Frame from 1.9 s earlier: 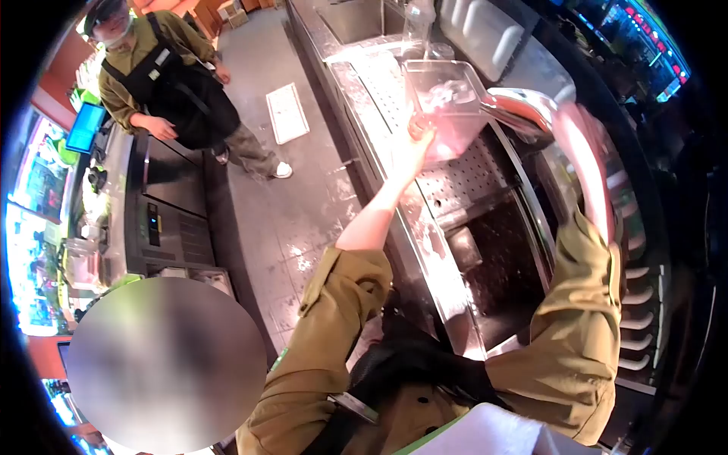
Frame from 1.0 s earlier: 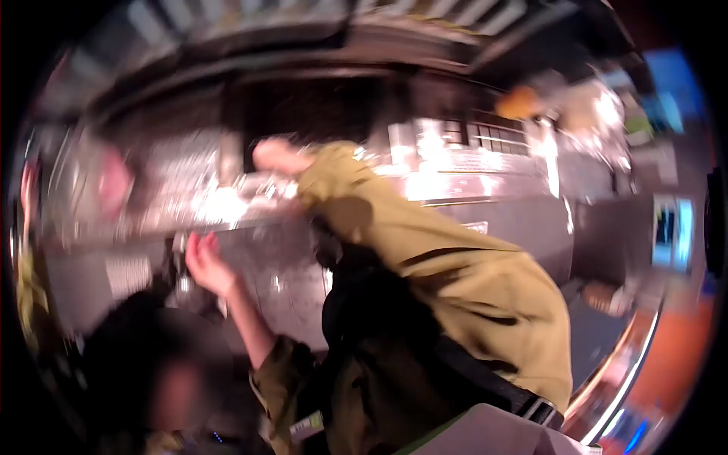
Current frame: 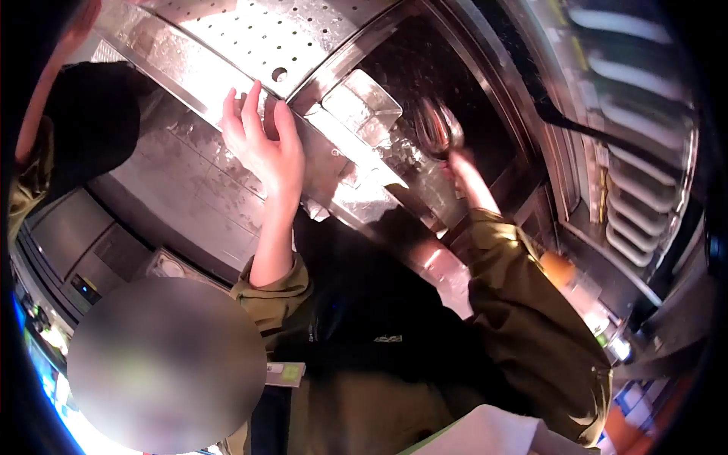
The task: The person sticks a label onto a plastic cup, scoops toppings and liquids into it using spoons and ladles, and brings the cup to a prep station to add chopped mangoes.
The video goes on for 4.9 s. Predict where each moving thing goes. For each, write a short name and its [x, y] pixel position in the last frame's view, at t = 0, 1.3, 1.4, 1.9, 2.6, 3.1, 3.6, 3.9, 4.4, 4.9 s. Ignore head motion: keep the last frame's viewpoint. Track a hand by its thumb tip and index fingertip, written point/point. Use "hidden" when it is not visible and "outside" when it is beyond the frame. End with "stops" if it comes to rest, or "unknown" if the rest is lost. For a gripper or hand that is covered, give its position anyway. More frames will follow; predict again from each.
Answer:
metal ice scoop: [437, 127] [404, 78] [428, 88] [554, 275] [591, 333] [575, 295] [366, 97] [360, 92] hidden hidden
shaker cup with orange drink: [562, 271] [562, 271] [562, 271] [562, 271] [583, 282] [580, 284] outside hidden hidden hidden
left hand: [279, 106]/[259, 87] [292, 107]/[245, 87] [292, 105]/[244, 84] [531, 229]/[541, 210] [578, 321]/[606, 306] [579, 331]/[602, 304] unknown
right hand: [446, 160]/[452, 172] [443, 121]/[444, 131] [454, 130]/[453, 141] [555, 289]/[547, 295] [596, 344]/[587, 352] [573, 313]/[567, 309] [380, 98]/[383, 87] [378, 105]/[378, 98] [423, 76]/[439, 76] [429, 205]/[428, 207]

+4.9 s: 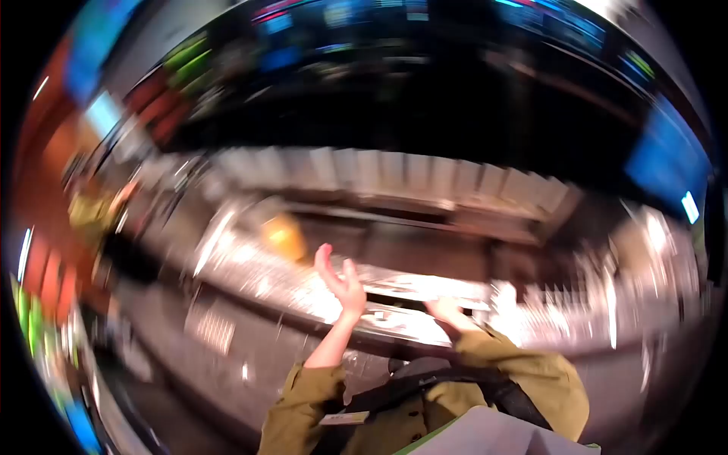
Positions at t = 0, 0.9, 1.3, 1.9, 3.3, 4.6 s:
right hand: [433, 303]/[443, 309] [645, 413]/[646, 410] unknown

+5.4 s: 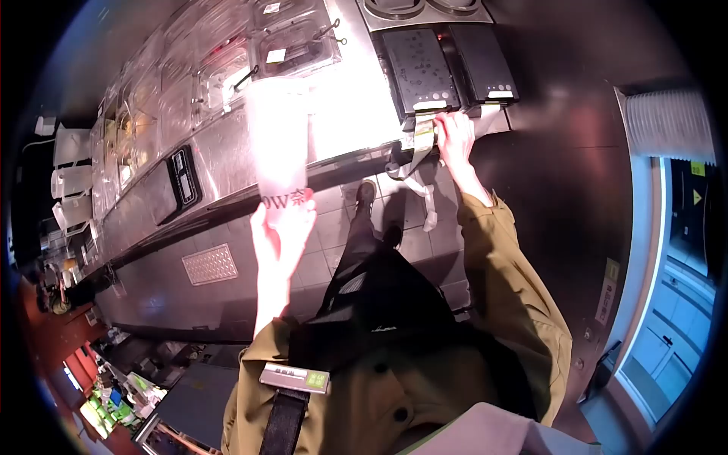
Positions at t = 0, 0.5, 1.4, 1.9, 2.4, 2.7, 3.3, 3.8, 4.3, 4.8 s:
tall frosted plastic cup: [281, 154] [297, 195] [217, 212] [234, 242] [204, 170] [187, 157] stops
white and green order label: [425, 131] [454, 144] [323, 185] [290, 210] [222, 158] [115, 210] stops
clear plastic cup with snowflake logo: hidden hidden hidden hidden hidden hidden outside hidden hidden [240, 91]
white and green order label: hidden hidden hidden hidden [429, 127] [428, 139] [423, 116] [508, 4] outside [265, 126]
left hand: [259, 204]/[291, 185] [297, 248]/[300, 219] [243, 267]/[254, 239] [234, 263]/[254, 235] [217, 167]/[186, 170] [232, 184]/[200, 192] outside unknown
right hand: [438, 120]/[441, 118] [480, 147]/[487, 145] [247, 221]/[249, 180] [208, 263]/[203, 220] [445, 149]/[451, 146] [437, 148]/[440, 138] [448, 129]/[448, 129] [540, 15]/[544, 15] unknown

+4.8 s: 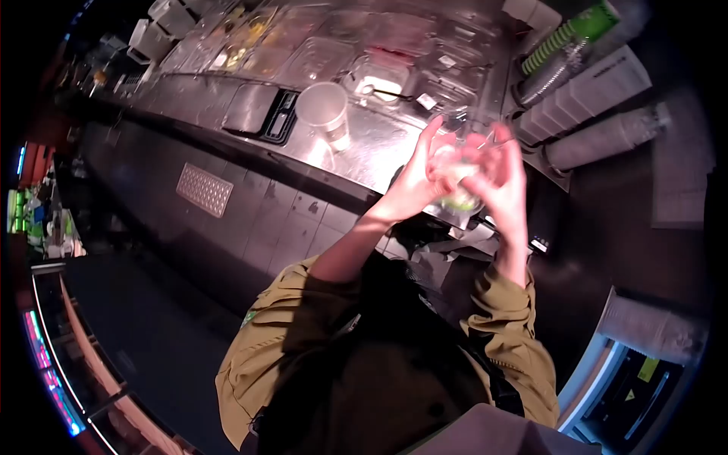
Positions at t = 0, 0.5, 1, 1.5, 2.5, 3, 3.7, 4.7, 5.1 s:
tall frosted plastic cup: [326, 114] [286, 86] [195, 87] [194, 81] stops
clear plastic cup with snowflake logo: [464, 154] [195, 163] [172, 129] [267, 85] [327, 104] [358, 104] [344, 87] [333, 73] [353, 61]
white and green order label: [461, 188] [199, 174] [174, 128] hidden hidden [351, 111] hidden hidden hidden
black long-handled spoon: [389, 92] [389, 92] [389, 92] [389, 92] [376, 96] [417, 90] [398, 73] [379, 98] [379, 98]
clear bin lid with white sticker: [452, 61] [452, 61] [452, 61] [452, 61] [452, 61] [452, 61] [452, 61] [455, 60] [482, 36]
left hand: [456, 180]/[446, 123] [169, 175]/[192, 161] [161, 135]/[169, 129] [263, 99]/[266, 69] [330, 112]/[313, 87] [369, 99]/[351, 84] [347, 103]/[333, 69] [343, 91]/[317, 58] [362, 78]/[337, 46]
right hand: [469, 174]/[493, 125] [264, 124]/[286, 87] [191, 97]/[194, 79] [381, 84]/[393, 81] [394, 95]/[393, 96] [441, 93]/[436, 94] [419, 68]/[423, 69] [461, 69]/[462, 62] [490, 46]/[491, 42]

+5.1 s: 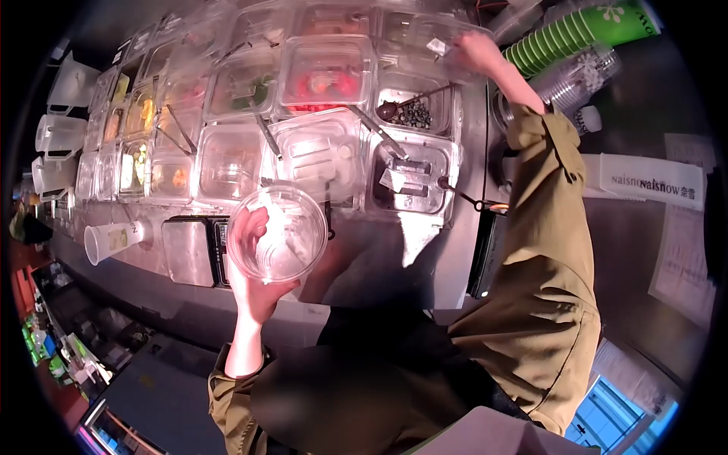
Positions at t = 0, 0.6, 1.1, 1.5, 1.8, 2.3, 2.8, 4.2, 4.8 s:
clear plastic cup with snowflake logo: [278, 232] [329, 94] [360, 89] [381, 84] [360, 83] [354, 91] [380, 96] [405, 256] [368, 245]
clear bin lid with white sticker: [446, 43] [424, 37] [424, 37] [424, 37] [424, 37] [424, 37] [424, 37] hidden hidden
dark long-handled ladle: [415, 99] [433, 99] [444, 100] [477, 78] [436, 109] [437, 113] [464, 88] [451, 112] [451, 112]
dark long-handled spoon: [461, 195] [461, 195] [461, 195] [461, 195] [461, 195] [461, 195] [461, 195] [428, 199] [424, 205]
left hand: [307, 281]/[242, 210] [338, 128]/[304, 61] [358, 114]/[352, 56] [391, 117]/[366, 52] [368, 114]/[343, 51] [357, 121]/[347, 61] [383, 131]/[351, 59] [403, 282]/[387, 227] [376, 269]/[344, 223]
right hand: [458, 55]/[458, 47] [426, 114]/[428, 113] [444, 110]/[440, 108] [481, 106]/[474, 90] [435, 119]/[434, 119] [450, 122]/[443, 119] [499, 122]/[485, 100] [441, 206]/[447, 203] [437, 209]/[437, 207]

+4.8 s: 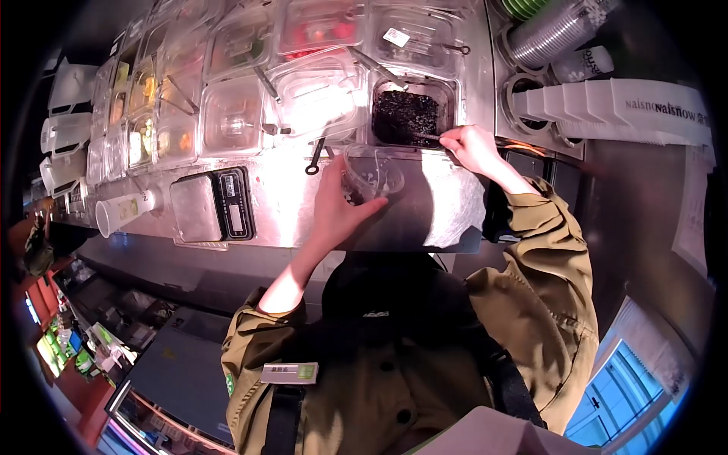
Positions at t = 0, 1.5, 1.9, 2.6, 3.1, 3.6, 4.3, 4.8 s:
tall frosted plastic cup: [126, 212] [126, 212] [126, 212] [126, 212] [126, 212] [126, 212] [126, 212] [109, 217]
clear plastic cup with snowflake logo: [371, 176] [374, 162] [380, 161] [369, 166] [378, 165] [320, 219] [177, 285] [113, 312]
white and green order label: hidden hidden hidden hidden hidden hidden [189, 274] [116, 305]
clear bin lid with white sticker: [411, 38] [411, 38] [411, 38] [411, 38] [411, 38] [410, 35] [325, 142] hidden
dark long-handled spoon: [430, 136] [454, 133] [461, 132] [454, 131] [477, 125] [429, 142] hidden hidden
left hand: [380, 202]/[345, 155] [385, 184]/[357, 134] [392, 190]/[355, 139] [384, 194]/[353, 142] [392, 194]/[351, 145] [350, 239]/[275, 208] [186, 285]/[170, 299] [111, 314]/[113, 319]
right hand: [445, 141]/[445, 141] [483, 147]/[474, 140] [490, 147]/[484, 139] [485, 144]/[475, 137] [521, 153]/[511, 138] [420, 44]/[418, 33] [311, 99]/[304, 71] [118, 219]/[115, 185]

